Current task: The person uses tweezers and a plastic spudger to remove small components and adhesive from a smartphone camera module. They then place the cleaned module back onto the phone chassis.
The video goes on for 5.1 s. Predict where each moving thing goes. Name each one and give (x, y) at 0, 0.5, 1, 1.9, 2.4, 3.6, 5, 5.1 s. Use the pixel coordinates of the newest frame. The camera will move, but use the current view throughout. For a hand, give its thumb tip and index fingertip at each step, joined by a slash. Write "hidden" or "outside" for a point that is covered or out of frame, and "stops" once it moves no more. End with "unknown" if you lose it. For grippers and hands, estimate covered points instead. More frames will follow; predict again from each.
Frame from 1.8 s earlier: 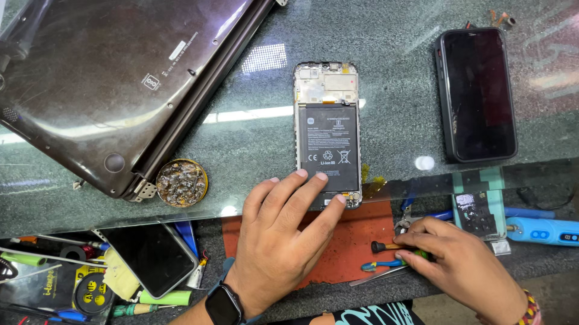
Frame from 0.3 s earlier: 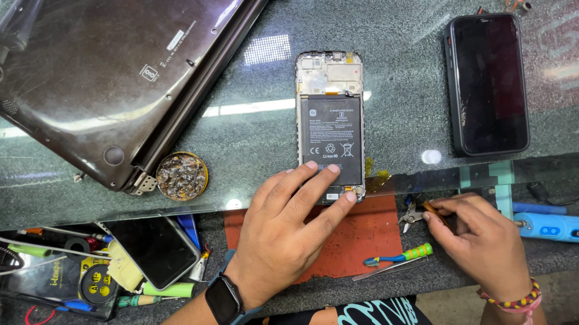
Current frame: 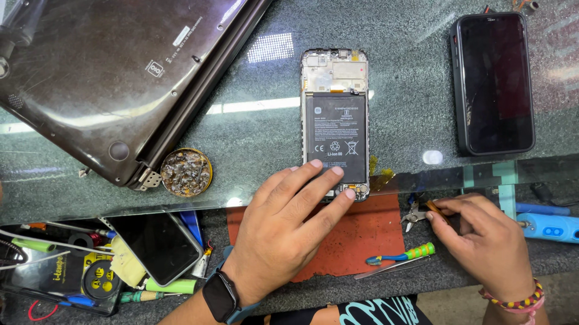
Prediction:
gold precision screwdriver with black cap: (439, 211) (433, 214) hidden hidden hidden (418, 238) (510, 246) (498, 246)
small black speaker module with white label: (329, 194) (328, 197) (325, 202) (314, 198) (315, 196) (321, 197) (333, 190) (334, 191)
left hand: (331, 213)/(350, 188) (314, 218)/(319, 199) (316, 222)/(312, 193) (316, 220)/(303, 206) (303, 215)/(312, 198) (320, 213)/(311, 199) (324, 208)/(317, 192) (324, 208)/(317, 193)
right hand: (431, 218)/(440, 201) (430, 221)/(439, 202) (353, 229)/(346, 204) (350, 218)/(333, 199) (349, 218)/(337, 200) (412, 244)/(417, 229) (510, 253)/(500, 230) (498, 251)/(487, 230)

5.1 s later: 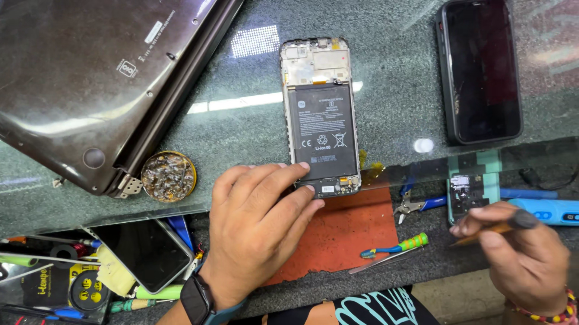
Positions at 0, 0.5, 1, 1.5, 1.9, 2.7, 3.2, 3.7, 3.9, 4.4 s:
open smartphone chassis with battery: (320, 118) (319, 120) (311, 127) (316, 123) (319, 124) (333, 134) (326, 141) (317, 144) stops
gold precision screwdriver with black cap: (490, 232) (425, 226) (489, 193) (512, 201) (474, 197) (540, 227) (454, 182) (456, 174) (445, 181) (393, 153)
black camera module cover plate: (466, 192) hidden hidden hidden (446, 194) (482, 192) (412, 143) (415, 136) (415, 139) hidden
teal phone back cover: (474, 183) (474, 183) (472, 185) (464, 188) (459, 188) (445, 209) stops
small black speaker module with white label: (325, 188) (319, 197) (303, 206) (318, 198) (324, 205) (324, 205) hidden hidden hidden hidden
left hand: (316, 205)/(307, 190) (315, 207)/(308, 193) (313, 216)/(304, 203) (316, 213)/(307, 202) (318, 212)/(319, 185) (363, 234)/(321, 171) (308, 217)/(307, 173) (296, 223)/(301, 180) stops
right hand: (490, 237)/(479, 216) (411, 231)/(416, 215) (459, 191)/(480, 181) (483, 199)/(504, 179) (437, 220)/(469, 182) (496, 209)/(509, 194) (453, 178)/(439, 145) (424, 173)/(433, 138) (421, 178)/(428, 141) (375, 159)/(366, 127)

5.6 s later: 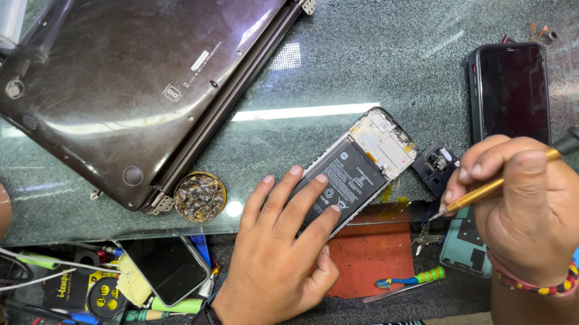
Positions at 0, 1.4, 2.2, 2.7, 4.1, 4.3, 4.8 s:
open smartphone chassis with battery: (351, 172) (352, 171) (348, 171) (352, 171) (342, 175) (319, 155) (312, 152)
gold precision screwdriver with black cap: (498, 184) (425, 186) (504, 168) (478, 186) (433, 192) (403, 223) (481, 203)
black camera module cover plate: (437, 169) (437, 169) (437, 169) (436, 173) (394, 178) (374, 205) (371, 205)
left hand: (323, 249)/(333, 211) (322, 248)/(334, 209) (322, 249)/(333, 210) (322, 249)/(334, 210) (313, 247)/(328, 209) (298, 224)/(304, 189) (359, 235)/(353, 212)
right hand: (535, 155)/(484, 179) (396, 179)/(395, 166) (473, 148)/(478, 144) (437, 194)/(450, 162) (386, 205)/(410, 176) (381, 233)/(391, 204) (513, 186)/(461, 194)

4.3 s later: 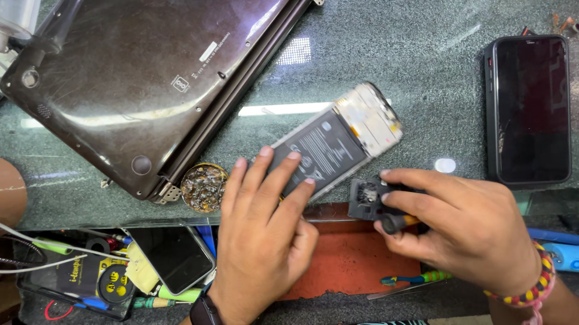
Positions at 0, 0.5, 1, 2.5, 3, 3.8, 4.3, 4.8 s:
gold precision screwdriver with black cap: (407, 220) (492, 202) (448, 231) (479, 221) stops
metal tweezers: (404, 289) (404, 289) (404, 289) (399, 282) (513, 274) (452, 212) (433, 247) (443, 246)
left hand: (299, 217)/(306, 182) (361, 230)/(355, 206) (358, 231)/(356, 207) (381, 251)/(353, 210) (379, 244)/(355, 214) (356, 225)/(359, 210) (355, 223)/(357, 207) (361, 228)/(359, 207)
right hand: (384, 229)/(396, 200) (528, 185)/(471, 193) (408, 220)/(421, 220) (433, 286)/(419, 262) (482, 275)/(491, 277) (409, 219)/(417, 206) (398, 241)/(403, 227) (393, 229)/(395, 213)

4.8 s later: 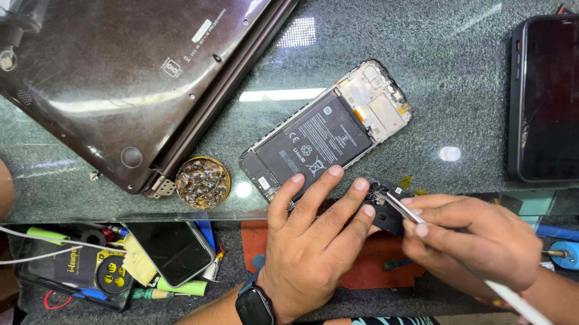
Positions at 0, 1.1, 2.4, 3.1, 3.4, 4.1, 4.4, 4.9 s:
metal tweezers: (460, 255) (414, 250) (418, 254) (414, 254) (425, 251) (467, 261) (467, 261) (463, 253)
black camera module cover plate: (388, 207) (390, 202) (387, 196) (386, 194) (385, 195) (386, 203) stops
left hand: (371, 233)/(370, 210) (368, 232)/(366, 209) (372, 231)/(367, 206) (370, 228)/(367, 205) (373, 228)/(367, 207) (380, 231)/(362, 218) (354, 230)/(367, 210) (354, 220)/(355, 193)
right hand: (404, 232)/(408, 216) (407, 260)/(399, 238) (395, 243)/(386, 233) (390, 241)/(381, 234) (396, 232)/(392, 227) (405, 234)/(422, 224) (404, 239)/(421, 228) (402, 224)/(430, 214)

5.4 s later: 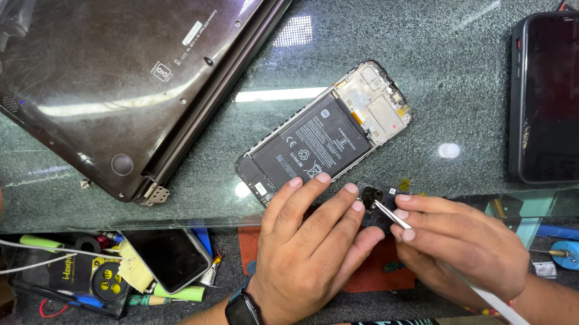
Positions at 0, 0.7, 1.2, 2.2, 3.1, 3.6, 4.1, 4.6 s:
metal tweezers: (443, 265) (473, 263) (454, 266) (437, 257) (477, 249) (475, 245) (432, 268) (429, 261)
right hand: (391, 234)/(405, 224) (405, 226)/(419, 218) (392, 228)/(403, 222) (387, 223)/(392, 218) (404, 216)/(433, 208) (398, 224)/(420, 213) (379, 232)/(392, 227) (383, 227)/(392, 221)

